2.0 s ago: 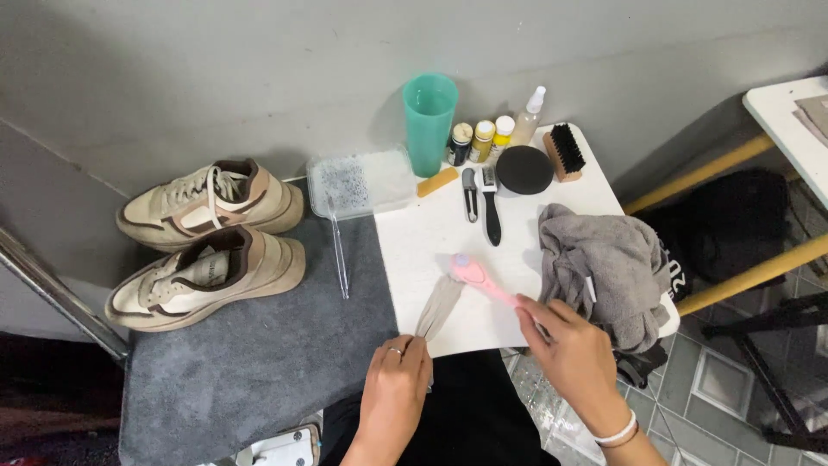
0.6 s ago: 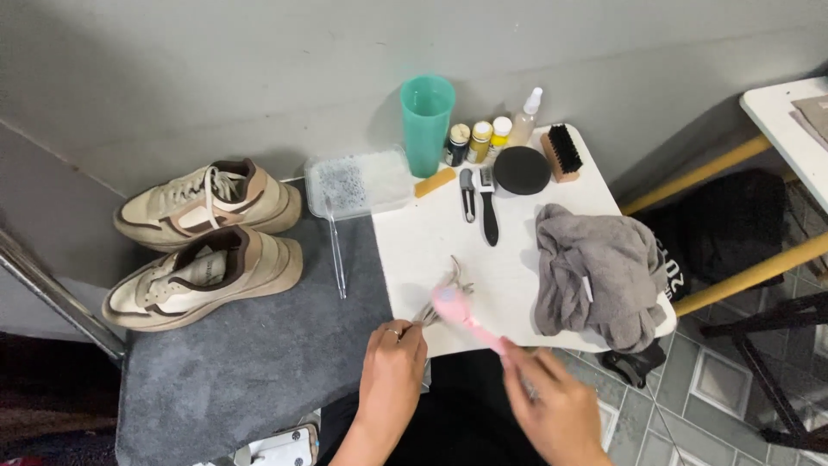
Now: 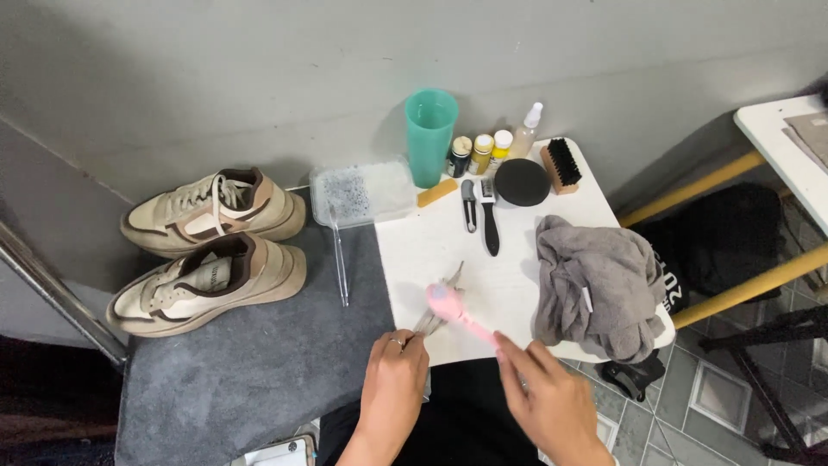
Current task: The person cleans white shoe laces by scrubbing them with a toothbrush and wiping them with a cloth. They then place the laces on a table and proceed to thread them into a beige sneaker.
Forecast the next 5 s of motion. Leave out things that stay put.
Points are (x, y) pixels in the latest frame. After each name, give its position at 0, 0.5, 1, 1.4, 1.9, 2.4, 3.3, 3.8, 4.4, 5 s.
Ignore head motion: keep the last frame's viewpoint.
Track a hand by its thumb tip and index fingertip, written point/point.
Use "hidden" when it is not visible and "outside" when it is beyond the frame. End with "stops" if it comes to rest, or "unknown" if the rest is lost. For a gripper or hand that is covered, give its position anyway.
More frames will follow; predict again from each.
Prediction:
pink toothbrush: (476, 329) (484, 308) (493, 314) (489, 319) (488, 317) (547, 270) (459, 60) (453, 106) stops
white shoelace: (428, 321) (432, 319) (432, 322) (430, 322) (428, 323) (446, 297) (445, 301) (434, 305) (395, 307) (389, 305)
grey cloth: (598, 285) (598, 285) (598, 285) (598, 285) (598, 285) (598, 285) (598, 285) (598, 285) (602, 300) (552, 292)
left hand: (418, 351)/(423, 342) (417, 353)/(421, 339) (415, 354)/(420, 348) (415, 354)/(419, 346) (428, 359)/(423, 345) (445, 318)/(428, 310) (409, 334)/(426, 340) (430, 329)/(425, 323) (396, 321)/(396, 315) (386, 319)/(387, 316)
right hand: (502, 358)/(497, 335) (505, 339)/(499, 318) (513, 338)/(511, 315) (507, 349)/(505, 326) (508, 341)/(503, 321) (569, 307)/(569, 281) (460, 98)/(458, 115) (571, 306)/(556, 299) (505, 316)/(508, 317) (468, 336)/(468, 337)

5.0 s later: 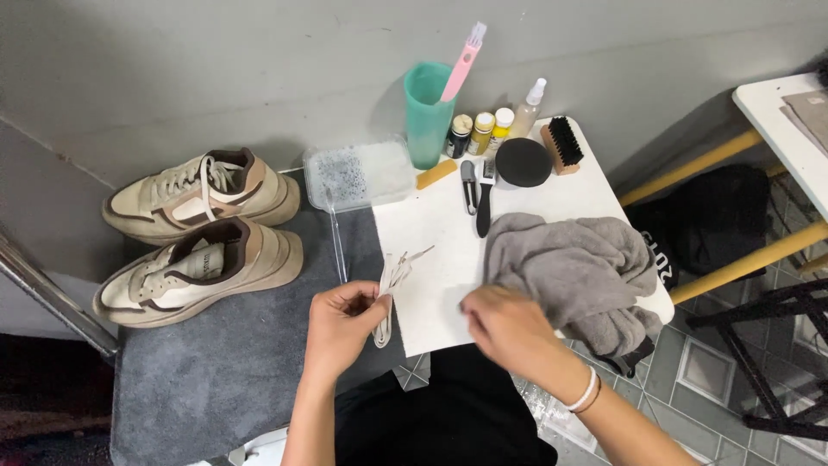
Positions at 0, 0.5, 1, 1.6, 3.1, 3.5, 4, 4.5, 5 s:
white shoelace: (389, 290) (382, 290) (388, 291) (398, 290) (407, 291) (406, 293) (397, 294) (392, 288) (395, 281)
grey cloth: (572, 273) (568, 269) (574, 273) (574, 273) (574, 273) (574, 273) (574, 273) (557, 275) (556, 282)
small black-handled brush: (485, 202) (485, 202) (484, 196) (509, 182) (547, 184) stops
grey and black thread snips: (468, 188) (468, 188) (468, 188) (468, 188) (468, 188) (478, 177) (486, 182) stops
left hand: (387, 304)/(388, 301) (381, 308)/(380, 305) (389, 307)/(390, 303) (398, 303)/(398, 312) (407, 303)/(407, 312) (405, 306)/(402, 319) (398, 305)/(399, 313) (392, 299)/(391, 309) (395, 291)/(393, 304)
right hand: (470, 320)/(469, 320) (448, 264)/(455, 261) (476, 224)/(494, 219) (528, 195)/(519, 177) (516, 188)/(511, 181) (491, 207)/(480, 193) (462, 265)/(475, 242) (438, 317)/(427, 303) (448, 295)/(447, 276)

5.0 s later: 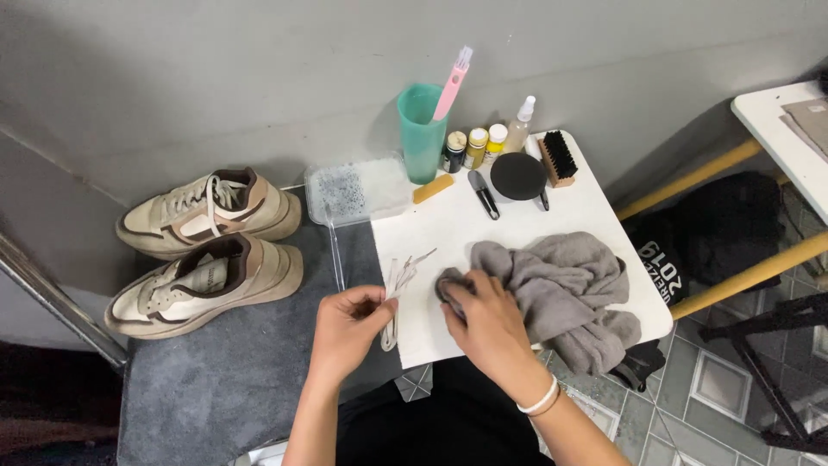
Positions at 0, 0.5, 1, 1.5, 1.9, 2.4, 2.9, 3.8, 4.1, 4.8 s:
white shoelace: (393, 293) (412, 265) hidden hidden hidden hidden hidden (338, 127) (337, 113) hidden
left hand: (393, 302)/(392, 315) (412, 270)/(416, 257) (345, 249)/(348, 245) (366, 271)/(372, 278) (384, 274)/(390, 278) (394, 287)/(395, 288) (355, 237)/(350, 221) (343, 129)/(343, 109) (338, 138)/(307, 114) (333, 169)/(330, 162)
right hand: (445, 306)/(445, 287) (382, 289)/(378, 224) (333, 137)/(342, 169) (314, 82)/(350, 123) (302, 101)/(339, 119) (316, 106)/(337, 109) (311, 115)/(344, 125) (338, 99)/(337, 80) (325, 99)/(306, 91) (334, 115)/(353, 133)

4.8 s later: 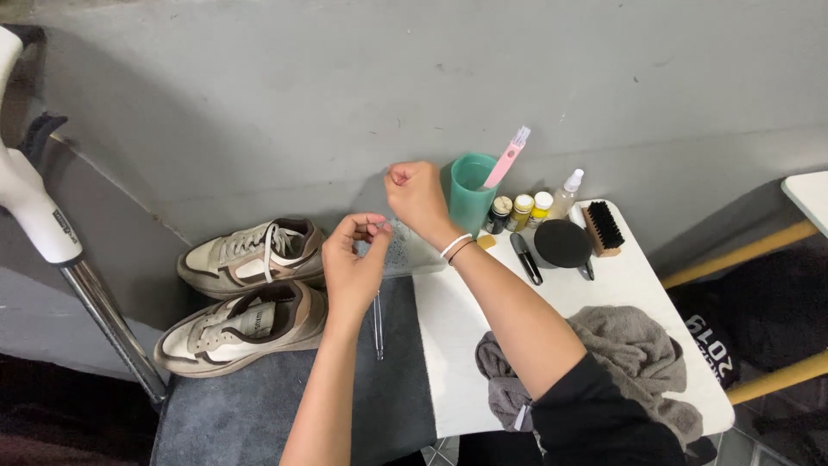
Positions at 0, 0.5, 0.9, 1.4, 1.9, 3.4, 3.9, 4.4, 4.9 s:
white shoelace: hidden hidden (377, 195) hidden hidden (378, 340) (387, 381) stops
left hand: (387, 230)/(385, 224) (389, 223)/(396, 218) (353, 184)/(385, 179) (407, 198)/(412, 194) (390, 246)/(388, 236) (412, 322)/(411, 340) (413, 367)/(418, 381) stops
right hand: (390, 179)/(407, 196) (389, 170)/(405, 191) (385, 187)/(369, 164) (396, 175)/(387, 155) (361, 121)/(401, 169) (481, 410)/(487, 369) (449, 326)/(439, 296) (515, 426)/(477, 424) (477, 439)/(460, 401)

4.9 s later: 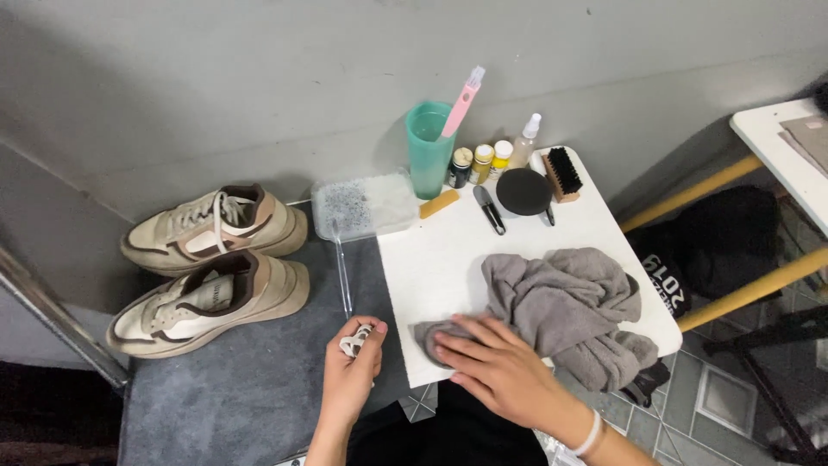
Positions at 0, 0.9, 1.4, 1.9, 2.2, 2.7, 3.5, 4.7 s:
white shoelace: (354, 340) (380, 348) (382, 350) (412, 333) (457, 330) (457, 329) (477, 328) (523, 398)
grey cloth: (556, 309) (551, 305) (579, 288) (628, 316) stops
left hand: (382, 326)/(385, 338) (403, 332)/(402, 344) (404, 334)/(403, 347) (402, 329)/(434, 311) (451, 329)/(458, 320) (404, 298)/(408, 296) (367, 334)/(356, 299) (545, 273)/(540, 280)
right hand: (448, 382)/(430, 349) (456, 335)/(466, 329) (524, 326)/(531, 313) (521, 325)/(537, 304) (457, 344)/(455, 323) (520, 311)/(517, 302) (549, 329)/(538, 343) (442, 289)/(425, 249)

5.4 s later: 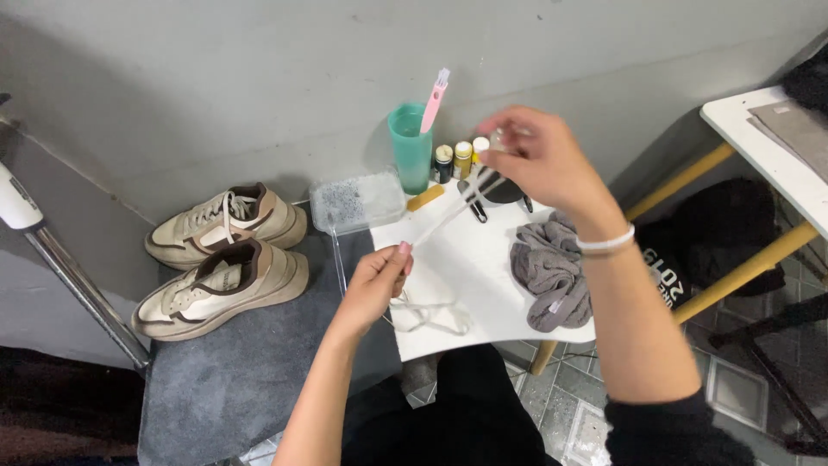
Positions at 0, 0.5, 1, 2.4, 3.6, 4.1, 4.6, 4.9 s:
white shoelace: (420, 278) (438, 236) (453, 225) (345, 296) (189, 391) (188, 391) (185, 392) (180, 393)
left hand: (405, 244)/(408, 274) (416, 185)/(438, 206) (464, 169)/(418, 205) (396, 275)/(385, 257) (136, 443)/(111, 405) (216, 390)/(224, 403) (132, 440)/(117, 423) (141, 422)/(104, 405)
right hand: (485, 161)/(482, 131) (459, 269)/(457, 266) (489, 232)/(487, 207) (339, 261)/(339, 277) (260, 346)/(239, 343) (254, 364)/(239, 355) (238, 377)/(214, 354) (229, 384)/(221, 356)

